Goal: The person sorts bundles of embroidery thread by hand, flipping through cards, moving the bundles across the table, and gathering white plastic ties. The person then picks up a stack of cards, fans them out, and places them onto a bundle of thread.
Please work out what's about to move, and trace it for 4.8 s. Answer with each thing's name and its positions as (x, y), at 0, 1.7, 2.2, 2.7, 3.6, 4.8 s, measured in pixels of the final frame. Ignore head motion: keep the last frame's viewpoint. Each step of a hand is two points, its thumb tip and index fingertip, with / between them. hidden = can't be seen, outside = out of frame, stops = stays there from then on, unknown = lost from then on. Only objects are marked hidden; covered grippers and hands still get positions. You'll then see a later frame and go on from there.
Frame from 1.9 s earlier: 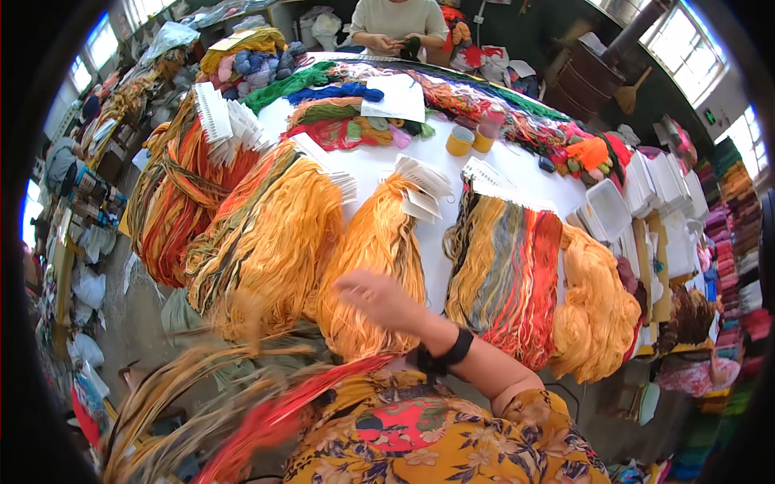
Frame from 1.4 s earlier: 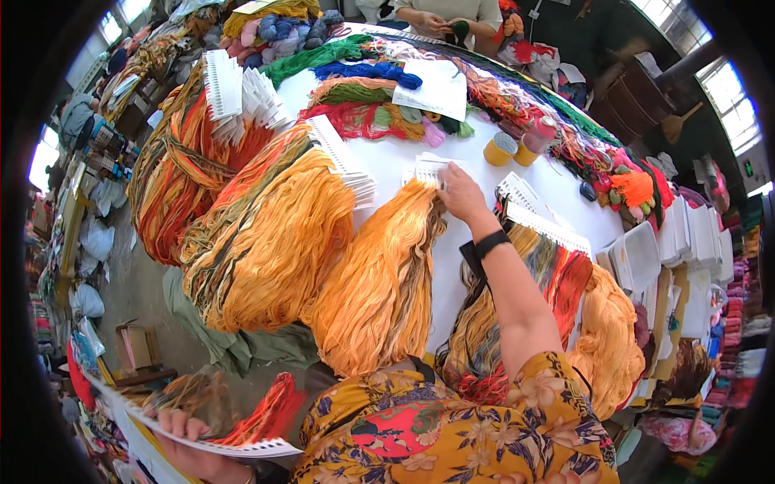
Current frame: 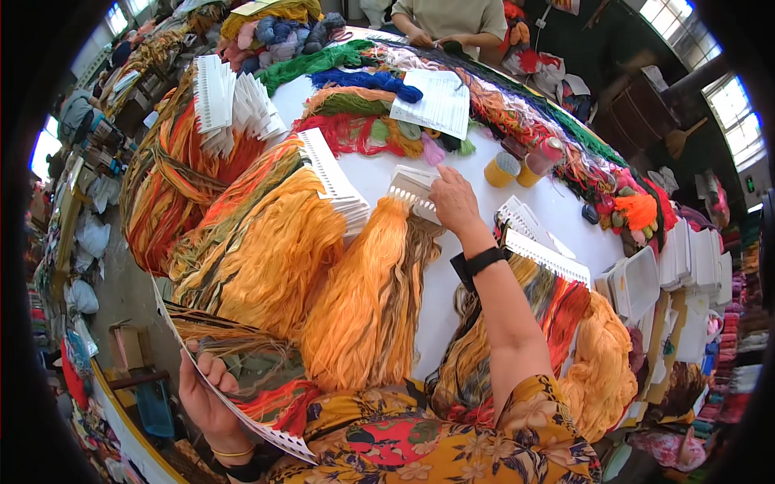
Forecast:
long white card with red, grey and gold threads: (224, 393) (250, 356) (250, 344) (220, 328) (229, 304) (186, 365)
short white card with orange and brown threads: (415, 191) (265, 320) (282, 323) (279, 336) (291, 320) hidden
long white card with orange, olive and gold threads: (329, 169) (329, 169) (329, 169) (323, 160) (323, 161) (234, 286)
left hand: (181, 353)/(191, 342) (237, 316)/(254, 295) (246, 316)/(265, 297) (225, 326)/(229, 313) (236, 313)/(242, 301) (207, 337)/(211, 320)
right hand: (433, 194)/(436, 190) (311, 347)/(288, 316) (309, 337)/(291, 316) (310, 185)/(328, 173) (338, 178)/(348, 177) (275, 328)/(255, 313)

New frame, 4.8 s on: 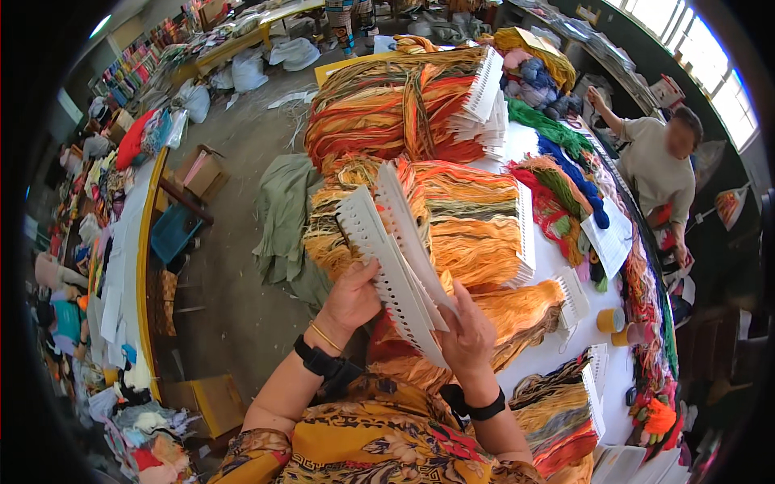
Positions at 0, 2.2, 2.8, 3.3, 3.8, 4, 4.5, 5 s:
long white card with red, grey and gold threads: (390, 278) outside (442, 57) (455, 54) (486, 69) stops
long white card with orange, olive and gold threads: (412, 242) outside (451, 61) (462, 64) hidden hidden hidden hidden
left hand: (368, 259)/(386, 251) outside (468, 54)/(465, 54) (452, 45)/(456, 43) (423, 124)/(426, 126) (429, 206)/(430, 205) (487, 325)/(488, 324) (529, 377)/(529, 377)
right hand: (447, 307)/(451, 287) (464, 313)/(467, 311) (456, 324)/(461, 326) (461, 308)/(467, 303) (512, 340)/(518, 332) (596, 408)/(604, 406) (579, 425)/(592, 431) (586, 424)/(592, 432)

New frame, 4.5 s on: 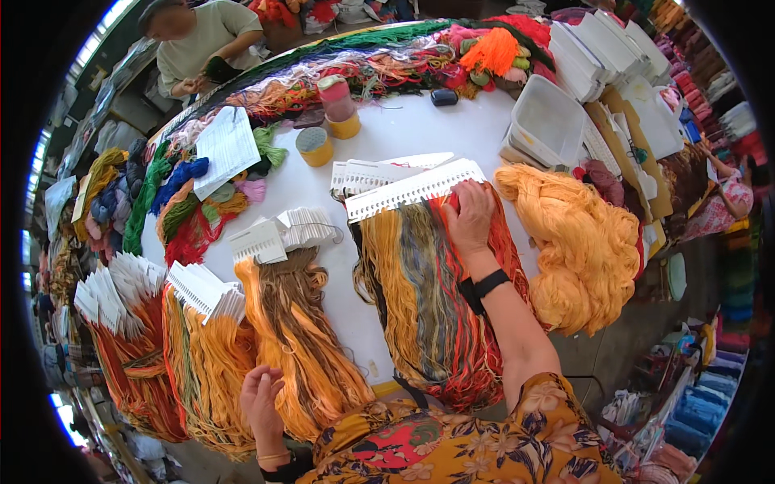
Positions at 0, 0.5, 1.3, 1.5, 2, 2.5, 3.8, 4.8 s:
long white card with red, grey and gold threads: (414, 191) (412, 192) (407, 203) (408, 203) (404, 211) (380, 280) (291, 393) (289, 377)
short white card with orange and brown threads: (257, 242) (257, 242) (257, 242) (257, 242) (257, 242) (257, 242) (257, 281) (250, 343)
left hand: (262, 374)/(265, 368) (320, 333)/(325, 327) (317, 345)/(322, 339) (318, 346)/(324, 340) (327, 340)/(334, 334) (352, 311)/(364, 292) (269, 406)/(264, 392) (267, 387)/(263, 371)
right hand: (450, 202)/(464, 182) (453, 188)/(471, 175) (461, 192)/(472, 186) (459, 195)/(471, 188) (454, 204)/(459, 197) (466, 275)/(476, 243) (280, 278)/(277, 274) (271, 330)/(252, 320)

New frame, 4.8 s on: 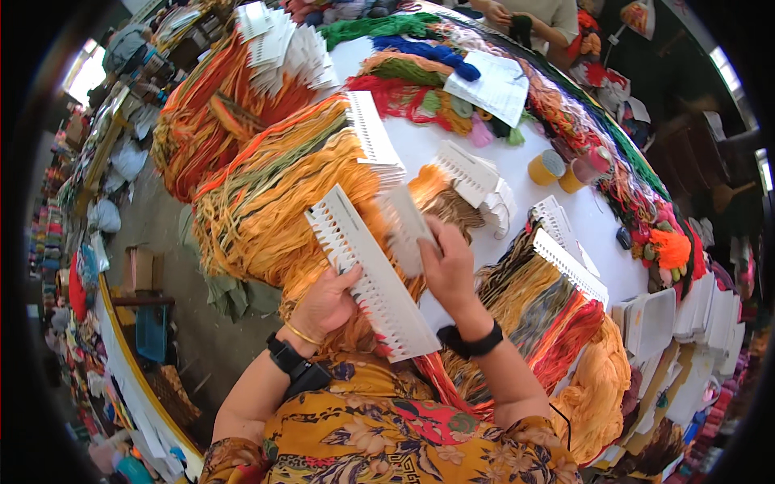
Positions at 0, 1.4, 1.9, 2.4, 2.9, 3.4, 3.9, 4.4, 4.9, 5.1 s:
long white card with red, grey and gold threads: (371, 276) (299, 273) (303, 274) (306, 271) (300, 269) (297, 272) (301, 310) (149, 363) (101, 381) (100, 399)
short white card with orange and brown threads: (406, 227) (320, 292) (324, 290) (322, 278) (303, 262) (307, 267) hidden hidden hidden hidden
long white card with orange, olive and gold threads: (371, 128) (358, 118) (337, 120) (320, 112) (312, 123) (313, 252) (308, 287) (149, 331) (97, 373) (98, 393)
left hand: (358, 266)/(367, 251) (291, 262)/(297, 246) (293, 262)/(299, 248) (295, 261)/(301, 243) (277, 256)/(287, 246) (282, 265)/(292, 249) (285, 293)/(300, 272) (150, 372)/(147, 349) (106, 391)/(99, 376) (94, 416)/(88, 404)
right hand: (429, 240)/(429, 217) (374, 144)/(385, 147) (359, 152)/(369, 146) (329, 169)/(329, 156) (351, 160)/(351, 141) (371, 308)/(374, 307) (367, 363)/(366, 359) (209, 390)/(221, 388) (107, 384)/(119, 380) (116, 340)/(123, 340)

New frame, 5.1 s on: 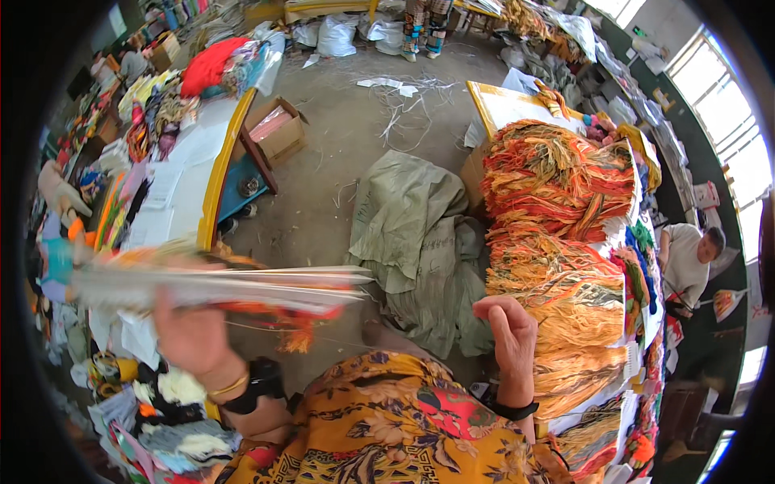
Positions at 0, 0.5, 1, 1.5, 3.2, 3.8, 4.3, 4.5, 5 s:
long white card with red, grey and gold threads: (218, 287) (226, 132) (305, 50) (369, 19) (626, 85) (634, 205) (633, 222) (627, 223) (603, 230)
long white card with orange, olive and gold threads: (230, 278) (239, 120) (312, 48) (374, 20) (629, 86) (634, 204) (633, 222) (629, 222) (608, 230)
large stack of carded orange and red threads: (559, 181) (559, 181) (559, 181) (559, 181) (559, 181) (559, 181) (561, 192) (560, 201) (541, 215)
white plastic ties: hidden hidden hidden hidden (529, 139) (529, 139) (550, 124) (567, 120) (564, 166)
left hand: (159, 299)/(156, 257) (214, 137)/(213, 119) (317, 60)/(330, 56) (377, 27)/(385, 26) (525, 74)/(527, 79) (536, 122)/(534, 126) (550, 125)/(547, 125) (577, 125)/(573, 125) (588, 178)/(587, 185)
right hand: (493, 309)/(481, 308) (395, 167)/(398, 150) (332, 62)/(345, 45) (384, 29)/(388, 26) (629, 76)/(633, 79) (631, 210)/(642, 218) (636, 216)/(636, 234) (620, 223)/(611, 227) (608, 212)/(605, 236)

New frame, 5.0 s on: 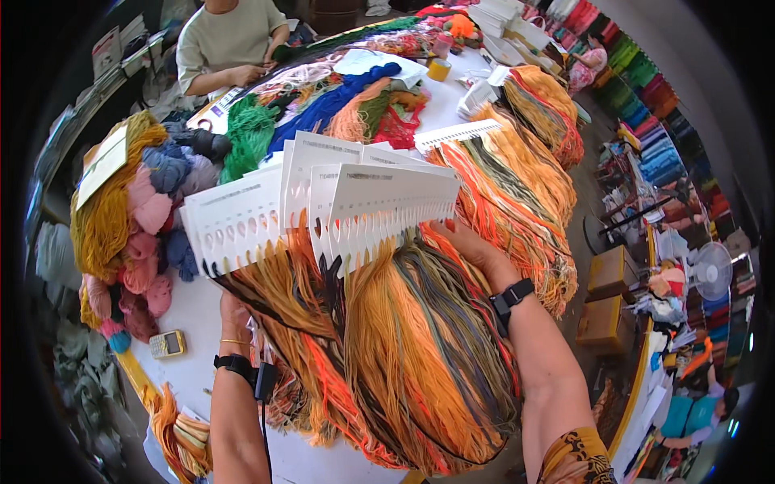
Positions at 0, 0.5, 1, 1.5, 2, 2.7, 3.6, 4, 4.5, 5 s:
long white card with red, grey and gold threads: (394, 212) (367, 245) (300, 268) (306, 272) (286, 280) (300, 313) (272, 352) (264, 369) (259, 387) (256, 384)
long white card with orange, olive and gold threads: (381, 200) (355, 233) hidden hidden hidden hidden hidden hidden hidden hidden
large stack of carded orange and red threads: (381, 315) (364, 335) (340, 374) (336, 389) (328, 394) (318, 407) (336, 386) (344, 402) (340, 401) (338, 397)
white plastic ties: (259, 339) (249, 376) (241, 415) (235, 455) (187, 425) (121, 418) outside (285, 410) (270, 421) (265, 427)
small orange and cream thread bundle: (179, 436) (179, 436) (179, 436) (179, 436) (142, 411) (133, 369) hidden hidden hidden hidden
left hand: (232, 281)/(242, 274) (241, 326)/(253, 314) (204, 379)/(210, 362) (217, 444)/(206, 430) (185, 414)/(176, 406) (130, 406)/(127, 402) outside (315, 420)/(315, 391) (303, 424)/(301, 397) (295, 429)/(295, 399)
right hand: (425, 225)/(426, 207) (395, 255)/(401, 240) (357, 303)/(371, 299) (353, 341)/(354, 330) (333, 345)/(334, 338) (330, 346)/(332, 340) (393, 339)/(413, 343) (422, 345)/(439, 339) (491, 341)/(511, 344) (433, 314)/(436, 298)

